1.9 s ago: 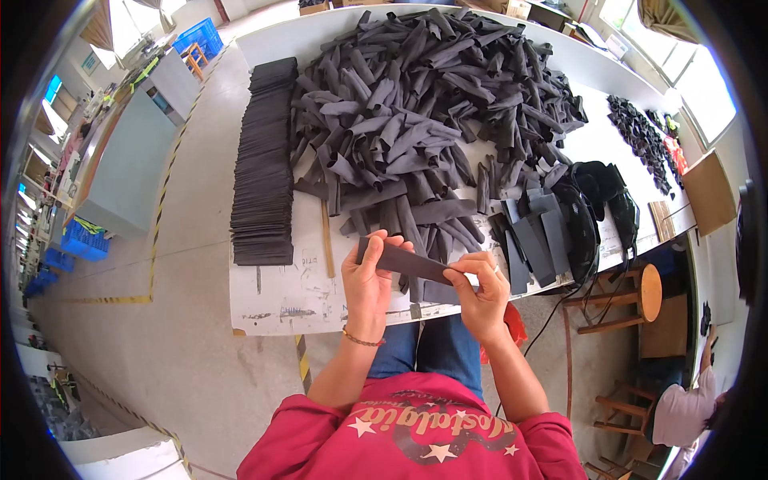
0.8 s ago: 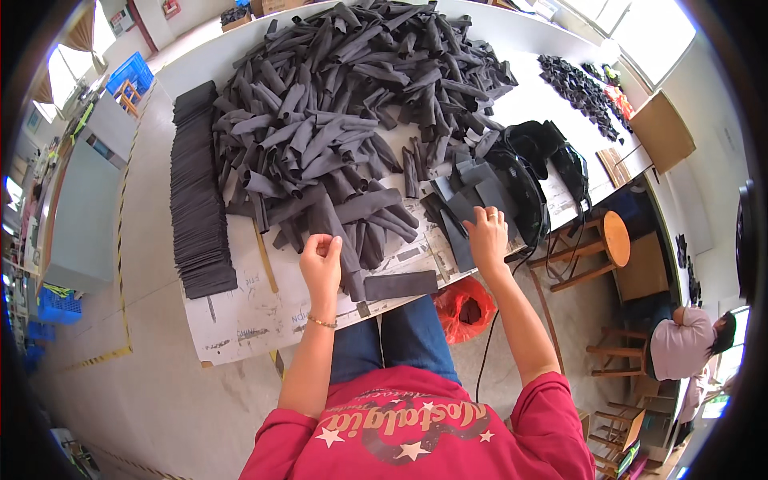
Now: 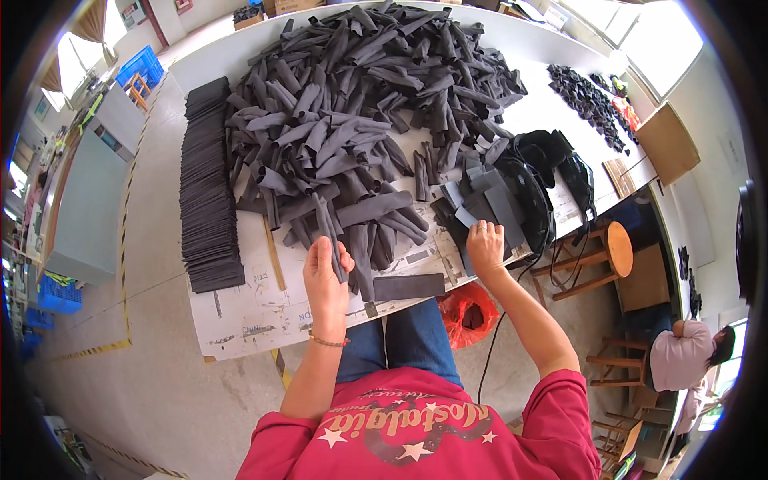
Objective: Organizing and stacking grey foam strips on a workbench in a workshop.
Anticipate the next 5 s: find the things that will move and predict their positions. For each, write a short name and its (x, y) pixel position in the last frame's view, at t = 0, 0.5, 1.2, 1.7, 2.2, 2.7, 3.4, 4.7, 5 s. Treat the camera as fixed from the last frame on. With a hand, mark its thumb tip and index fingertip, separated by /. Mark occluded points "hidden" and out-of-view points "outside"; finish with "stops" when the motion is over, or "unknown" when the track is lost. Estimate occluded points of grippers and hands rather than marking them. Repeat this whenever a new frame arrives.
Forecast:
grey fabric sleeve: (330, 238) (438, 237) (447, 218) (387, 210) (351, 227) (351, 228) (363, 236) (362, 230) (355, 232)
stiff black insert strip: hidden hidden (469, 252) (465, 254) (438, 262) (426, 261) (446, 258) (454, 254) (444, 257)
left hand: (323, 240)/(332, 241) (446, 241)/(443, 236) (457, 219)/(453, 218) (391, 207)/(399, 196) (362, 235)/(364, 214) (365, 227)/(365, 224) (379, 237)/(374, 227) (379, 236)/(377, 222) (386, 248)/(365, 222)
right hand: (474, 236)/(477, 232) (479, 230)/(482, 230) (497, 223)/(499, 219) (458, 269)/(475, 255) (439, 277)/(440, 251) (425, 278)/(422, 254) (427, 268)/(421, 248) (435, 268)/(416, 248) (417, 265)/(413, 238)

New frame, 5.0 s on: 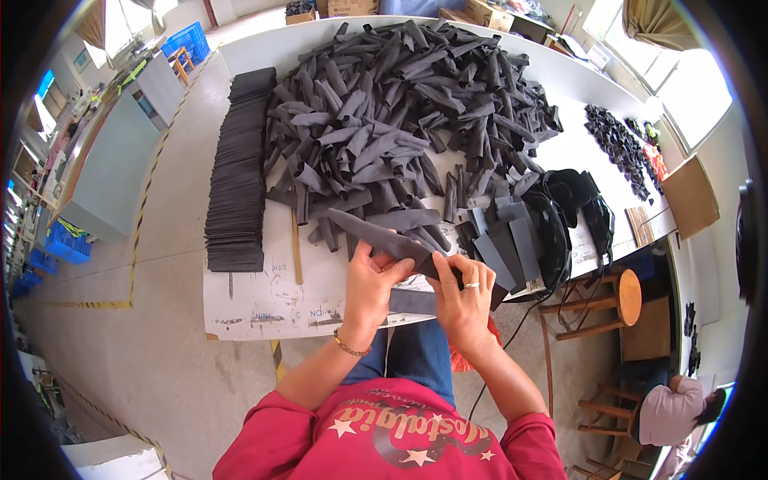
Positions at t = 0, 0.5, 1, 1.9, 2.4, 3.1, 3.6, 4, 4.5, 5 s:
grey fabric sleeve: (382, 240) (373, 239) (362, 249) (357, 253) (354, 253) (359, 248) (365, 254) stops
stiff black insert strip: (462, 278) (449, 278) (433, 276) (416, 272) (401, 273) hidden hidden hidden hidden hidden
left hand: (409, 260)/(393, 232) (411, 262)/(393, 233) (397, 252)/(407, 238) (384, 241)/(399, 237) (386, 249)/(403, 244) (359, 228)/(377, 218) (383, 246)/(402, 238) (383, 248)/(402, 239) (369, 240)/(390, 232) (337, 243)/(349, 228)
right hand: (436, 281)/(437, 255) (425, 278)/(430, 260) (410, 280)/(421, 259) (416, 289)/(421, 281) (399, 284)/(402, 279) (425, 291)/(428, 282) (413, 287)/(412, 282) (410, 286)/(410, 281) (407, 289)/(408, 281) (409, 272)/(417, 267)

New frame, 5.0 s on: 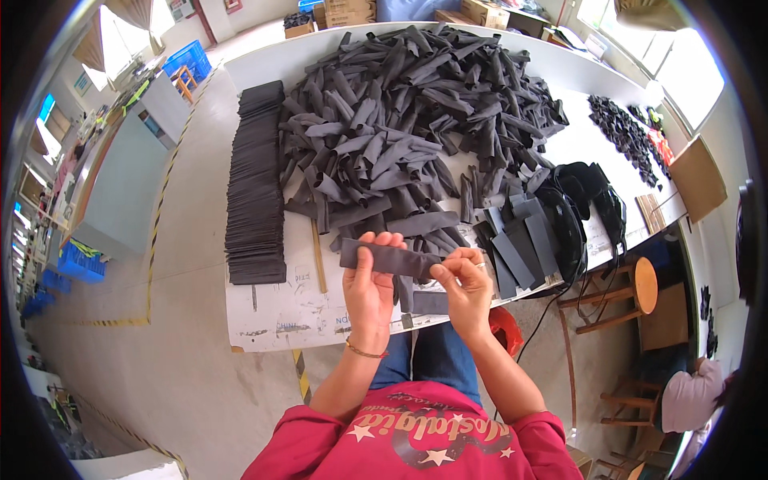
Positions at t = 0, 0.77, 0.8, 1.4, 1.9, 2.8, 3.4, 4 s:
grey fabric sleeve: (391, 259) (412, 260) (410, 261) (419, 283) (428, 308) (428, 317) (430, 309) (439, 329)
left hand: (363, 250)/(374, 235) (361, 244)/(371, 230) (364, 248)/(373, 237) (401, 270)/(405, 269) (422, 280)/(417, 278) (417, 281)/(425, 286) (429, 300)/(433, 305) (417, 335)/(421, 326)
right hand: (434, 274)/(441, 269) (454, 279)/(446, 271) (456, 281)/(445, 271) (464, 266)/(450, 264) (439, 284)/(438, 286) (445, 286)/(440, 286) (449, 277)/(445, 281) (478, 314)/(478, 311)

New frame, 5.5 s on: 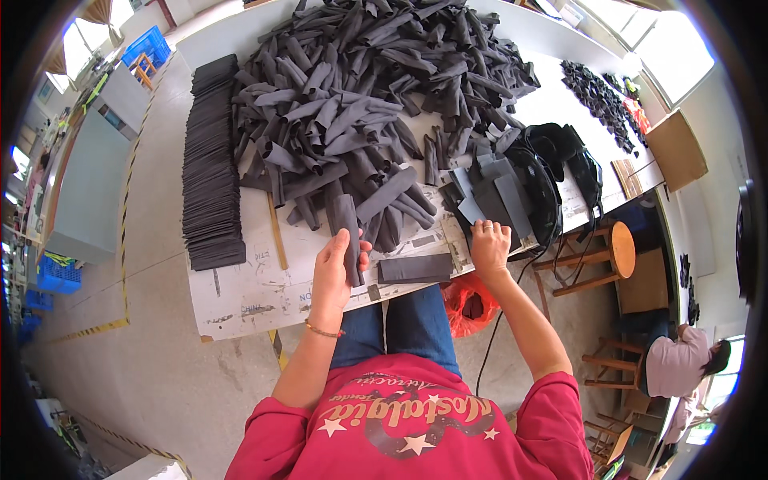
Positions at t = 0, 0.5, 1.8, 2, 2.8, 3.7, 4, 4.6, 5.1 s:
grey fabric sleeve: (349, 239) (351, 238) (323, 238) (327, 239) (315, 245) (267, 261) (293, 264) (284, 271) (281, 270)
stiff black insert strip: hidden (510, 202) (409, 259) (405, 258) (408, 252) (377, 262) hidden hidden hidden
left hand: (343, 230)/(358, 234) (349, 234)/(364, 231) (349, 233)/(352, 223) (352, 232)/(356, 223) (369, 239)/(363, 218) (348, 235)/(357, 231) (357, 235)/(366, 231) (340, 234)/(358, 220) (339, 233)/(356, 218)
right hand: (476, 230)/(481, 223) (498, 211)/(502, 206) (415, 271)/(407, 253) (414, 269)/(405, 252) (402, 266)/(399, 241) (388, 281)/(392, 263) (397, 272)/(399, 264) (395, 269)/(400, 263) (391, 268)/(395, 261)

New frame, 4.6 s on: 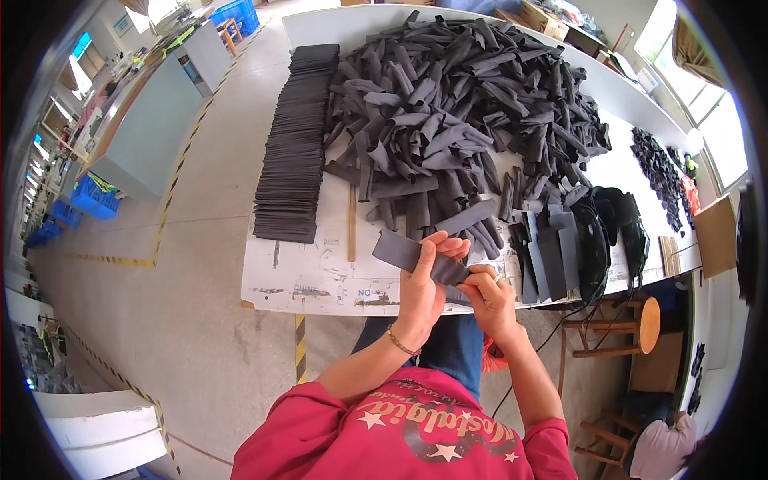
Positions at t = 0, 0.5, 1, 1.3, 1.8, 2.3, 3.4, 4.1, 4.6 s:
grey fabric sleeve: (419, 258) (418, 256) (423, 255) (438, 260) (445, 267) (450, 265) (461, 262) (471, 292) (470, 293)
left hand: (426, 242)/(443, 234) (424, 241)/(442, 232) (424, 239)/(445, 228) (412, 236)/(423, 232) (405, 239)/(417, 237) (410, 238)/(419, 235) (436, 258)/(437, 258) (442, 302)/(441, 274) (435, 241)/(430, 234)
right hand: (462, 288)/(469, 283) (458, 286)/(464, 280) (474, 265)/(465, 271) (478, 270)/(482, 275) (486, 272)/(488, 276) (478, 278)/(480, 272) (499, 278)/(496, 272) (499, 292)/(500, 287) (515, 283)/(515, 276)

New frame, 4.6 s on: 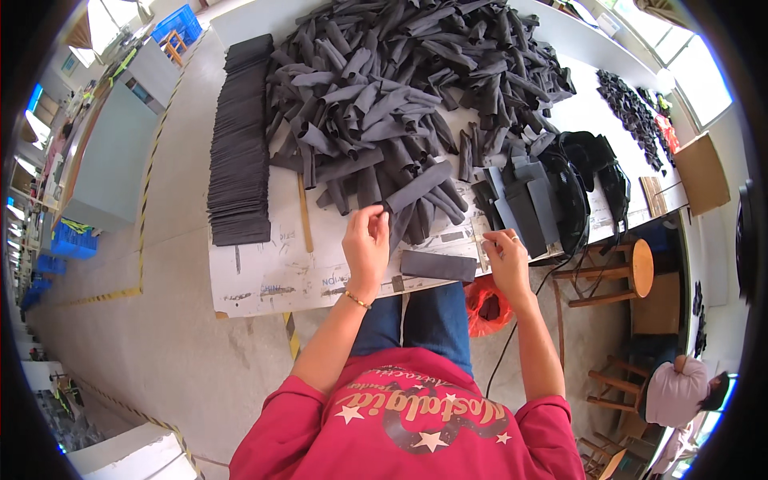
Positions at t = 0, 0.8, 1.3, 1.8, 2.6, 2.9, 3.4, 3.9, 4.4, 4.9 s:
grey fabric sleeve: (368, 190) (380, 189) (377, 203) (385, 208) (355, 217) (346, 221) (357, 226) (368, 226) stops
stiff black insert strip: (490, 206) (492, 214) (475, 229) (444, 237) (424, 251) (421, 248) (419, 246) hidden hidden hidden
left hand: (390, 215)/(383, 209) (371, 192)/(386, 201) (384, 204)/(388, 194) (390, 208)/(395, 197) (403, 215)/(419, 210) (394, 214)/(412, 210) (398, 220)/(415, 213) (367, 203)/(385, 192) (385, 214)/(407, 203) (389, 215)/(409, 204)
right hand: (486, 246)/(486, 238) (512, 230)/(514, 219) (473, 242)/(483, 230) (456, 252)/(453, 231) (418, 264)/(427, 236) (426, 265)/(436, 244) (416, 261)/(423, 248) (437, 264)/(441, 254) (426, 256)/(433, 250) (425, 252)/(431, 247)

